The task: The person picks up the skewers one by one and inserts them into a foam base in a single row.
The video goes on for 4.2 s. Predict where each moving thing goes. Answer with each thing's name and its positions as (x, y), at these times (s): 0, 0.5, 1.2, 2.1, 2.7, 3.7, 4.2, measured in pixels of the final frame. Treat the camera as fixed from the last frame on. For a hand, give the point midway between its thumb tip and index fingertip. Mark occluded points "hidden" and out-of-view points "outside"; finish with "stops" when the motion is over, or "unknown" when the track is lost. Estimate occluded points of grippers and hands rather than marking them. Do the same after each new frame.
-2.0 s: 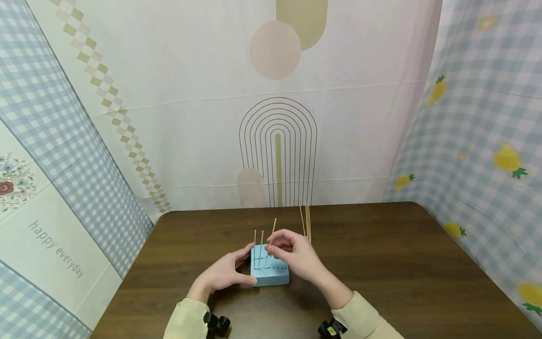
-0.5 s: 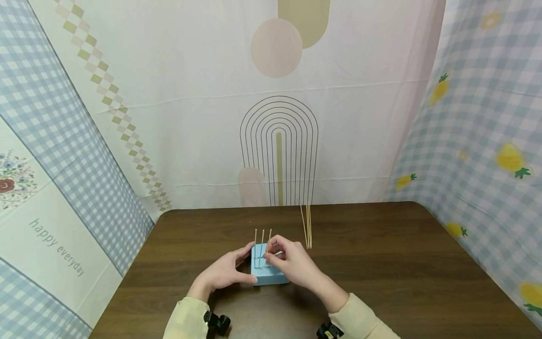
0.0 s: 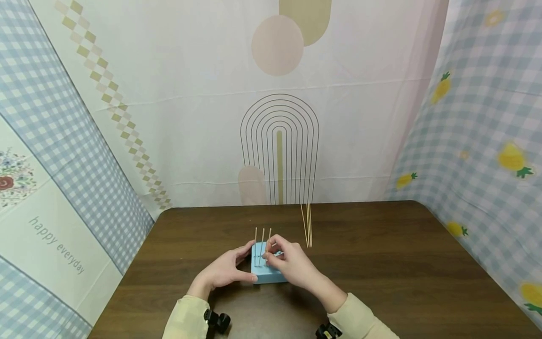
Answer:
right hand: (268, 254) (267, 255) (267, 255) (266, 255) (268, 255) (315, 223) (314, 226)

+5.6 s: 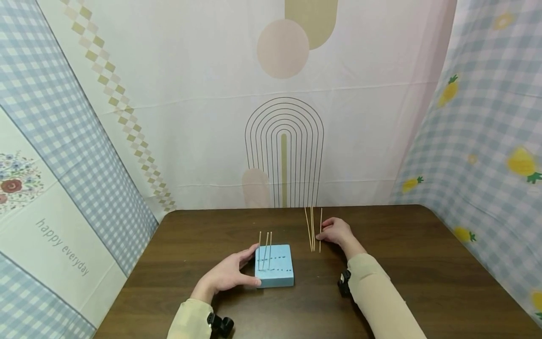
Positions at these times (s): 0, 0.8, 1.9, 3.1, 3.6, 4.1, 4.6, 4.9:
thin wooden skewer: (321, 230) (327, 232) (313, 219) (286, 232) (281, 240) (278, 244) (276, 248) (276, 250)
right hand: (322, 232) (329, 230) (312, 222) (285, 240) (281, 244) (277, 249) (276, 255) (276, 257)

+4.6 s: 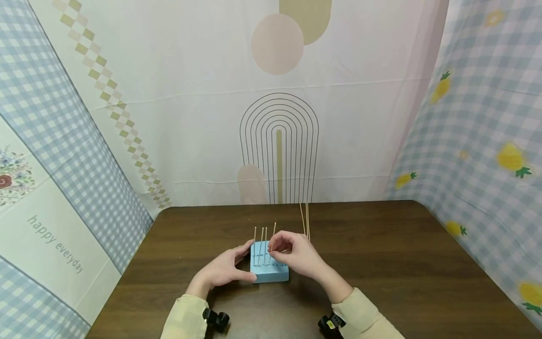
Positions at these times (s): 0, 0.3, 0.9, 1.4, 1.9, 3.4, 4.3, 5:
right hand: (271, 251) (271, 253) (270, 254) (271, 256) (271, 256) (280, 252) (311, 226) (313, 229)

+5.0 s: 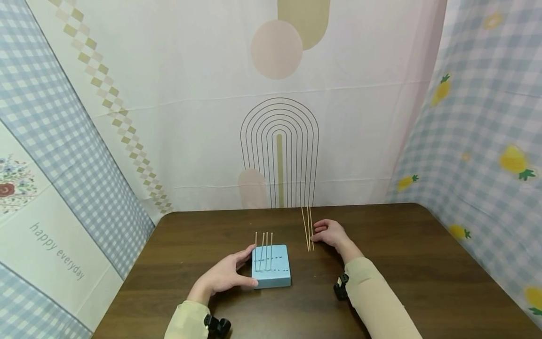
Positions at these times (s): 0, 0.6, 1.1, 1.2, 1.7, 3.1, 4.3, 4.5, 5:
thin wooden skewer: (311, 229) (316, 230) (318, 230) (319, 230) (328, 226) (300, 226) (285, 235) (282, 241) (280, 244)
right hand: (315, 233) (319, 234) (322, 233) (323, 231) (331, 227) (297, 234) (283, 243) (281, 246) (278, 251)

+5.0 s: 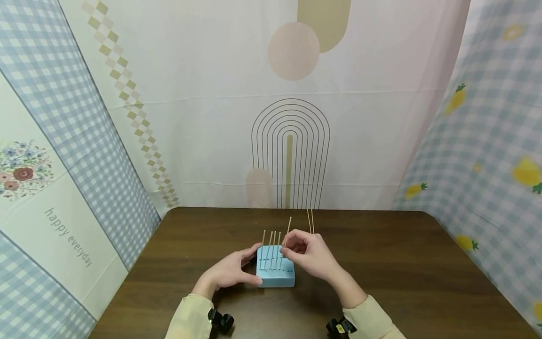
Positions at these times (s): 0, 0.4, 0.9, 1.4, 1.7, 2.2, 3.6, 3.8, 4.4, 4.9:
right hand: (284, 250) (283, 258) (283, 260) (282, 261) (282, 261) (282, 261) (287, 261) (295, 255) (319, 227) (317, 230)

